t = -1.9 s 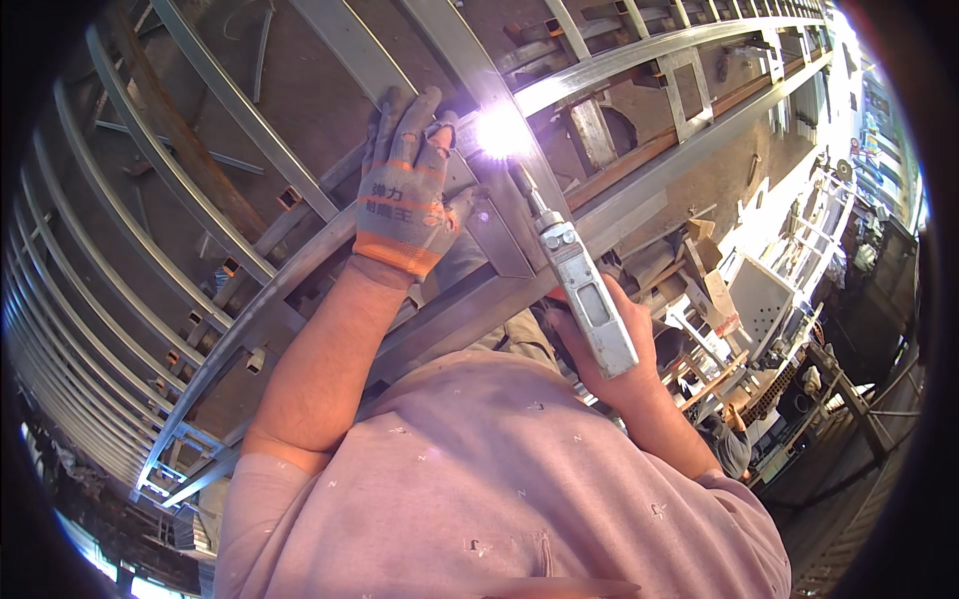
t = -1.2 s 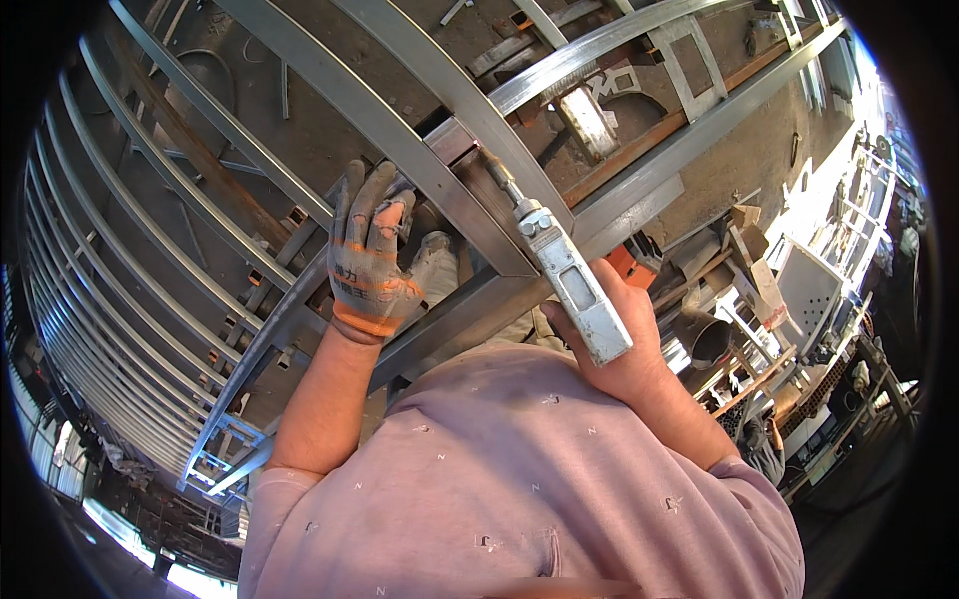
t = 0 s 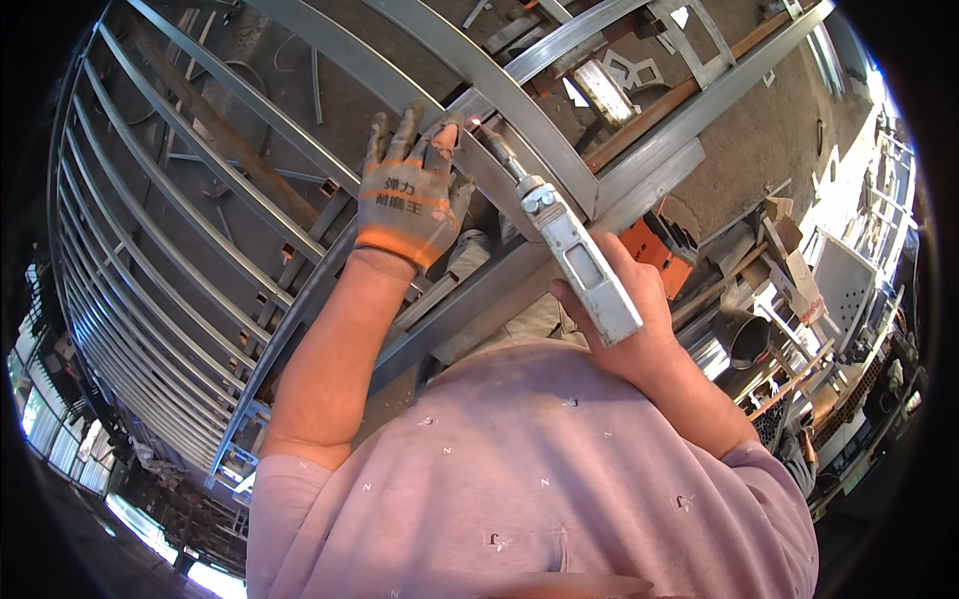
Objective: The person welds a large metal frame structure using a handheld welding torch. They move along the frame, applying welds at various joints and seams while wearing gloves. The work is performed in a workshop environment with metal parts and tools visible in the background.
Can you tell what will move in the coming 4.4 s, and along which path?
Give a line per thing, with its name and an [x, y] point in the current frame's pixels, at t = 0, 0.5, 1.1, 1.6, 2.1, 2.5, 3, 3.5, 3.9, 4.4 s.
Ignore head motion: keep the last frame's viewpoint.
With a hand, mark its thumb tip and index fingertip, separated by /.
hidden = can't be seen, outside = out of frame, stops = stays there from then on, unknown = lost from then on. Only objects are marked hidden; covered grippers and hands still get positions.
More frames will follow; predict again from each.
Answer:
handheld welding torch: [577, 255] [536, 236] [528, 238] [523, 237] [521, 239] [523, 243] [531, 247] [537, 252] [541, 256] [545, 262]
left hand: [465, 181]/[460, 116] [367, 247]/[322, 216] stops
right hand: [558, 290]/[579, 249] [528, 275]/[555, 251] [523, 273]/[551, 249] [525, 283]/[552, 246] [526, 287]/[552, 250] [525, 290]/[554, 252] [532, 293]/[559, 254] [540, 298]/[563, 258] [542, 301]/[565, 261] [549, 299]/[570, 274]

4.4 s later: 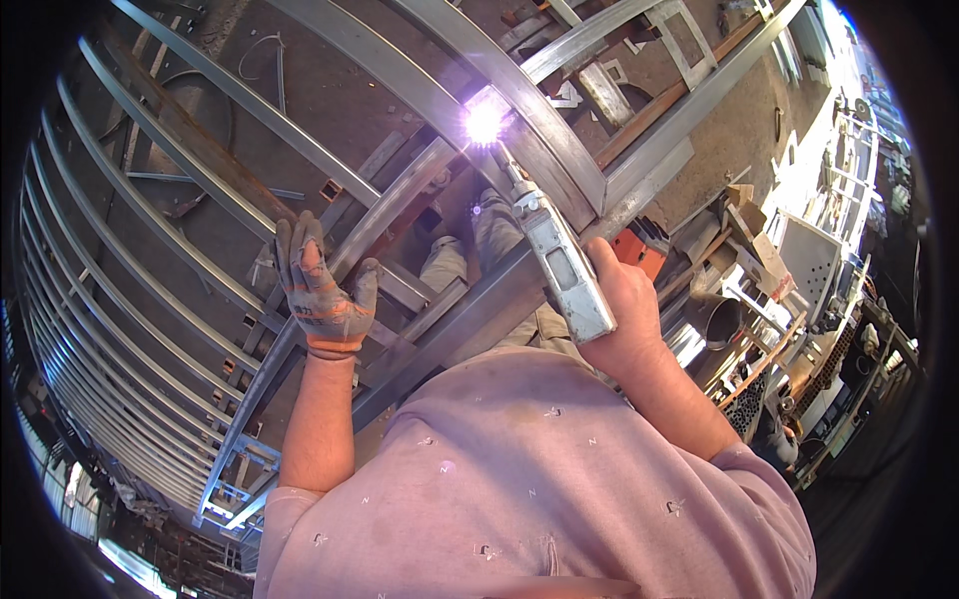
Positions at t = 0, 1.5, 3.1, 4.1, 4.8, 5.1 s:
handheld welding torch: [559, 261] [564, 236] hidden [427, 16] [432, 32] [425, 31]
black and red sleeved torch cable: hidden hidden [826, 367] [771, 455] [764, 445] [760, 447]
left hand: [373, 258]/[314, 228] [369, 257]/[303, 221] [686, 338]/[691, 307] [661, 403]/[668, 378] [650, 404]/[654, 380] [643, 403]/[649, 381]
right hand: [565, 296]/[585, 271] [567, 280]/[584, 247] unknown

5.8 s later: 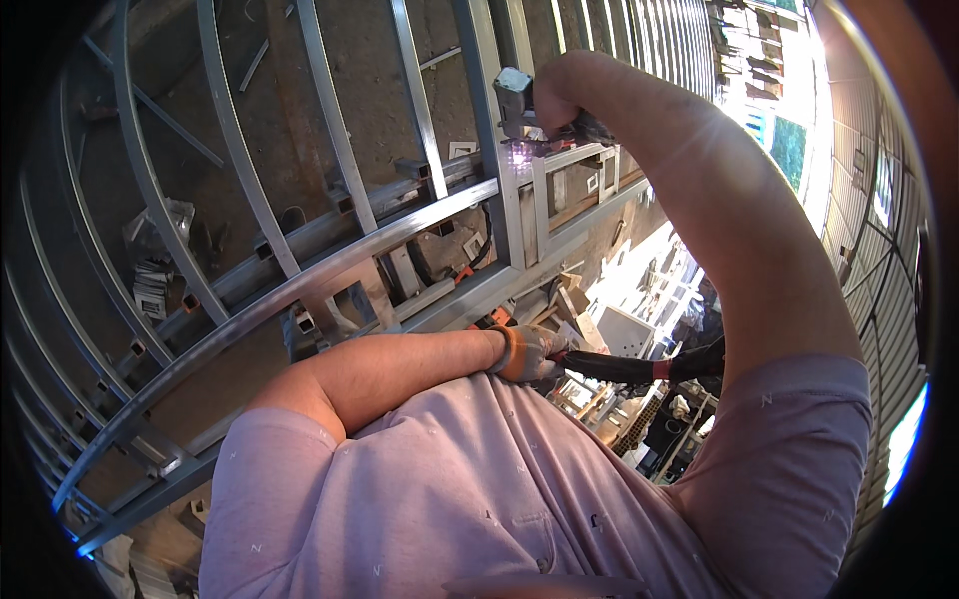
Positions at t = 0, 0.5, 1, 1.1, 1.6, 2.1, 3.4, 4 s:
handheld welding torch: [517, 105] [518, 104] [518, 103] [519, 104] [520, 104] [534, 100] [622, 141] [809, 253]
black and red sleeved torch cable: [656, 370] [657, 369] [656, 369] [655, 370] [655, 370] [654, 379] [635, 385] [653, 367]
left hand: [560, 378]/[559, 366] [558, 374]/[557, 365] [556, 373]/[562, 365] [557, 372]/[562, 365] [555, 372]/[561, 365] [551, 374]/[561, 368] [539, 376]/[531, 356] [510, 353]/[484, 328]
right hand: [557, 145]/[564, 145] [558, 145]/[566, 139] [561, 145]/[570, 139] [563, 147]/[571, 139] [565, 147]/[572, 139] [575, 152]/[582, 141] [635, 192]/[638, 180] [805, 252]/[790, 248]

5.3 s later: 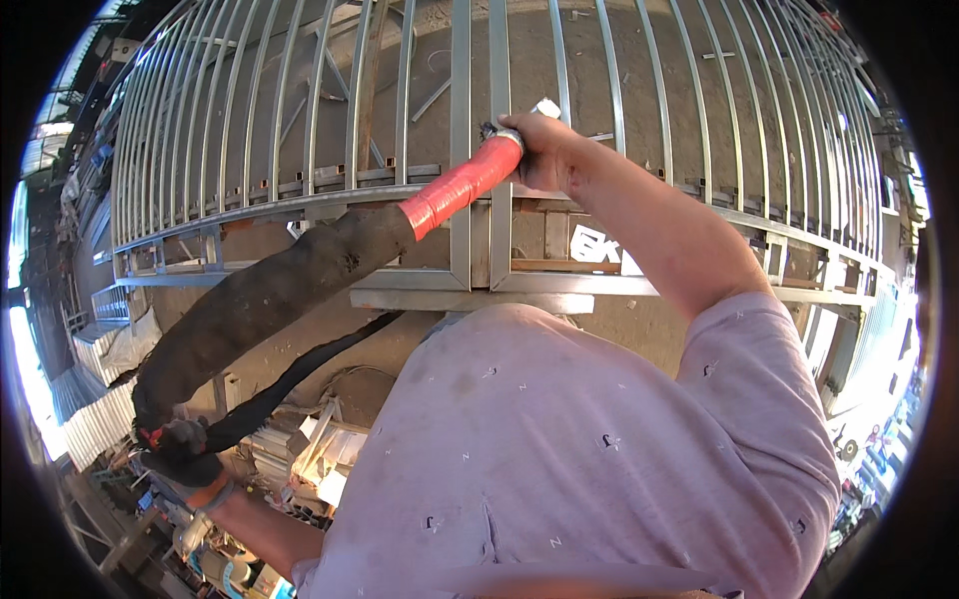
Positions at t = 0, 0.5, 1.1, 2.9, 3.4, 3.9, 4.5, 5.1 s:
handheld welding torch: [527, 123] [528, 126] [528, 127] [534, 127] [534, 125] [535, 126] [560, 81] [658, 144]
black and red sleeved torch cable: [255, 304] [229, 277] [220, 253] [241, 340] [236, 338] [277, 249] [285, 288] [503, 351]
left hand: [138, 459]/[175, 438] [73, 474]/[94, 448] unknown
right hand: [501, 116]/[489, 133] [516, 119]/[492, 137] [513, 119]/[497, 134] [520, 125]/[504, 138] [519, 122]/[501, 136] [519, 123]/[504, 137] [555, 63]/[530, 77] [669, 167]/[648, 161]

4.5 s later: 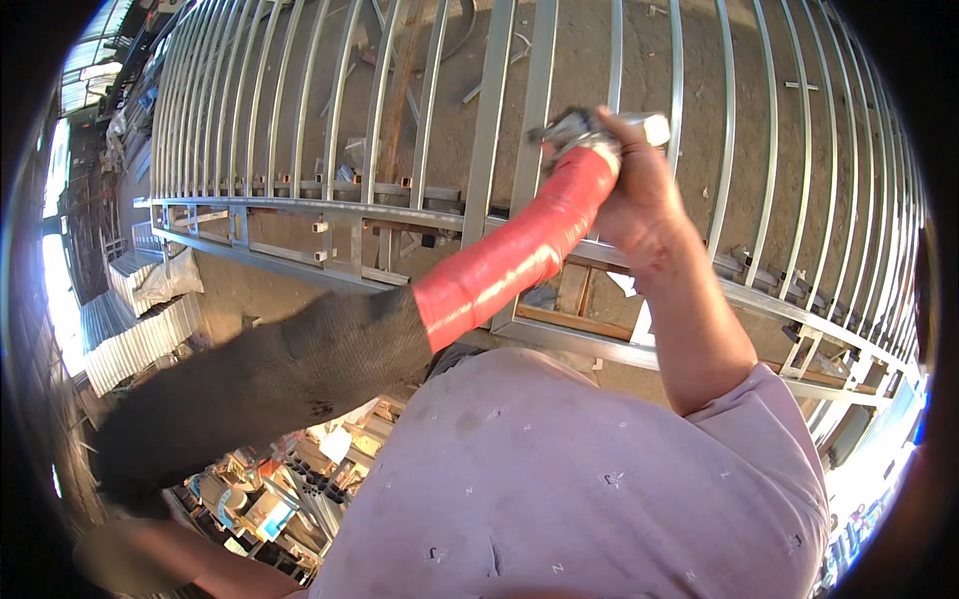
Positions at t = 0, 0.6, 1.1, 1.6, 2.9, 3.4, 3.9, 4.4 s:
handheld welding torch: [602, 130] [708, 216] [721, 211] [751, 249] [522, 531] [444, 522] [464, 504] [482, 488]
black and red sleeved torch cable: [262, 386] [480, 409] [480, 389] [458, 391] [390, 422] [375, 414] [396, 420] [409, 424]
left hand: [125, 470]/[133, 458] [337, 396]/[353, 408] [358, 381]/[364, 383] [361, 351]/[369, 350] [404, 317]/[410, 288] [500, 295]/[494, 269] [495, 278]/[481, 255] [486, 279]/[478, 255]
right hand: [600, 106]/[566, 118] [712, 250]/[691, 234] [723, 251]/[703, 229] [738, 311]/[722, 256] [489, 498]/[511, 491] [415, 494]/[437, 497] [435, 478]/[453, 479] [448, 465]/[466, 465]

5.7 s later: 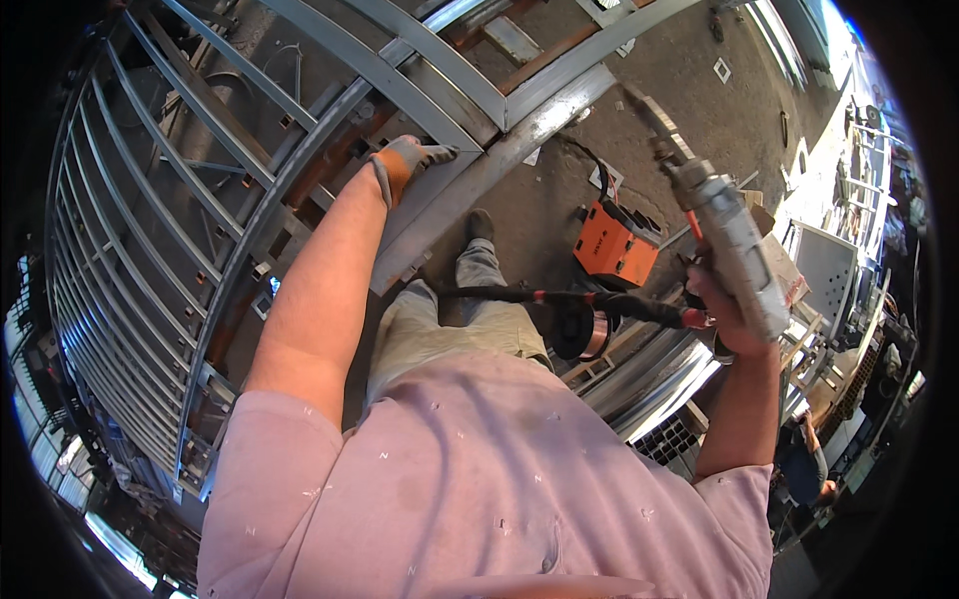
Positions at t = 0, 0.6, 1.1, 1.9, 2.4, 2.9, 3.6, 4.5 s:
handheld welding torch: [734, 243] [561, 253] [542, 245] [544, 247] [543, 248] [546, 250] [551, 251] [558, 249]
black and red sleeved torch cable: [607, 302] [502, 278] [491, 269] [491, 267] [492, 266] [493, 267] [498, 266] [502, 267]
left hand: [442, 164]/[442, 158] [438, 233]/[418, 198] [440, 307]/[437, 278] [437, 313]/[435, 301] stops
right hand: [690, 273]/[695, 252] [574, 288]/[575, 246] [554, 280]/[563, 239] [561, 281]/[563, 240] [562, 279]/[566, 240] stops

